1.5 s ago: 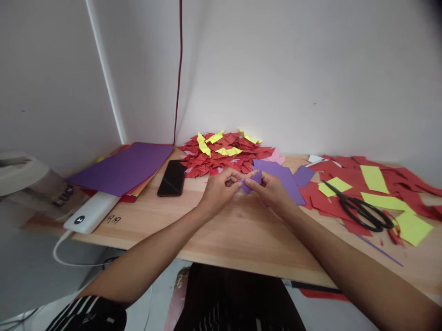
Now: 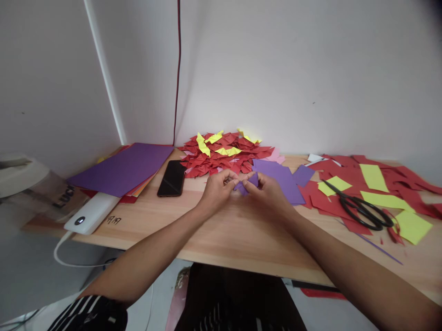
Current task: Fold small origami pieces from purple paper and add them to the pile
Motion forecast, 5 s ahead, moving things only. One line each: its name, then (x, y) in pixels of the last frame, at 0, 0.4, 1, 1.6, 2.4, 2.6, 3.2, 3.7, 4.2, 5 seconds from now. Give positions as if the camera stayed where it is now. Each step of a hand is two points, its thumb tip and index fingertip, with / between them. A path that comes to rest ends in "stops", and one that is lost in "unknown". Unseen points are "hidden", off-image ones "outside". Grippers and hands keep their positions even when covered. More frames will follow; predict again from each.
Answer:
small folded purple paper: (246, 183) (242, 177) (241, 171) (246, 176) (240, 177) stops
left hand: (240, 181)/(238, 183) (236, 179)/(239, 179) (236, 176)/(240, 180) (244, 182)/(247, 184) (238, 181)/(237, 183) (238, 182)/(238, 184) (239, 181)/(239, 186) (243, 181)/(235, 180) (240, 181)/(235, 189) (241, 184)/(237, 193)
right hand: (244, 181)/(243, 183) (249, 175)/(248, 174) (246, 179)/(240, 181) (248, 173)/(248, 181) (240, 181)/(242, 184) (241, 181)/(243, 185) (241, 182)/(244, 183) (241, 182)/(245, 182) (241, 182)/(246, 183) (241, 186)/(247, 187)

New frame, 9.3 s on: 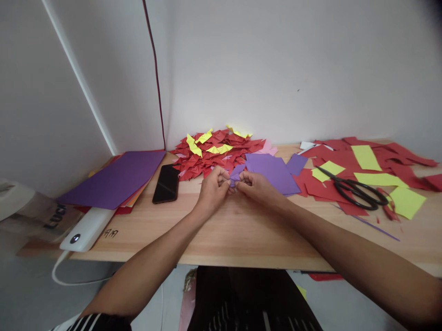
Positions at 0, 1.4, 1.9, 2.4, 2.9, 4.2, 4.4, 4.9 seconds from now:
left hand: (232, 182)/(228, 179) (233, 181)/(233, 186) (234, 184)/(232, 184) (233, 183)/(234, 186) (234, 184)/(233, 185) (235, 186)/(232, 183) (235, 186)/(233, 183) (235, 188)/(236, 187)

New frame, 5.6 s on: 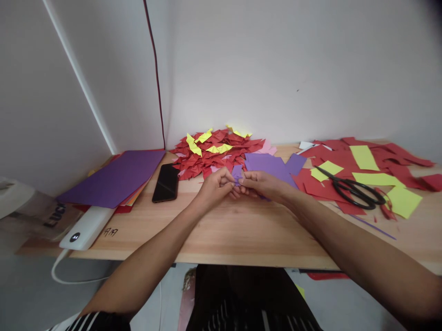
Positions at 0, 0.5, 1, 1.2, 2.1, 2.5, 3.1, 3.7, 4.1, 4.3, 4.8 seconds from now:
left hand: (235, 185)/(233, 182) (235, 181)/(233, 187) (235, 183)/(232, 188) (233, 185)/(232, 189) stops

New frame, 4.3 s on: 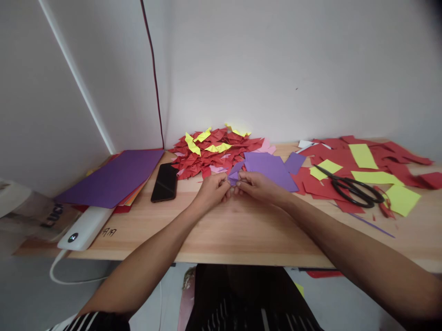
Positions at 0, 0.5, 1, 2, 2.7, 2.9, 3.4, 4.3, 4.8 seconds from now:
left hand: (230, 184)/(229, 190) (231, 184)/(230, 191) (233, 187)/(231, 195) (214, 168)/(216, 178) (230, 179)/(234, 177) (231, 180)/(234, 179) (234, 180)/(231, 189) (229, 178)/(225, 190) (231, 178)/(229, 189)
right hand: (235, 185)/(239, 191) (233, 185)/(239, 192) (234, 173)/(245, 188) (240, 174)/(243, 180) (236, 173)/(239, 191) (241, 166)/(240, 184) (238, 174)/(241, 180) (237, 178)/(229, 177) (237, 178)/(234, 178)

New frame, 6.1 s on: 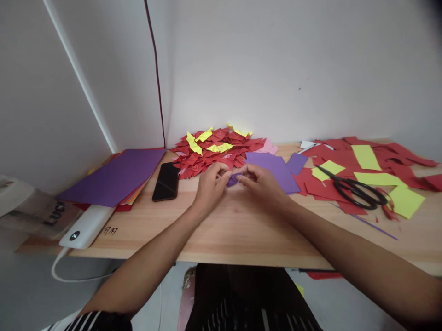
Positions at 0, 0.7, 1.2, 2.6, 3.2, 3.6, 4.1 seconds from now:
small folded purple paper: (233, 179) (229, 173) (231, 168) (234, 172) stops
left hand: (231, 172)/(230, 176) (236, 175)/(235, 183) (234, 173)/(234, 180) (231, 182)/(230, 188) (232, 181)/(225, 187) (234, 184)/(229, 191) (230, 182)/(227, 189)
right hand: (238, 177)/(238, 178) (239, 178)/(234, 179) (237, 176)/(238, 178) (234, 177)/(241, 182) (233, 180)/(241, 184) (236, 181)/(243, 187) (235, 183)/(240, 189)

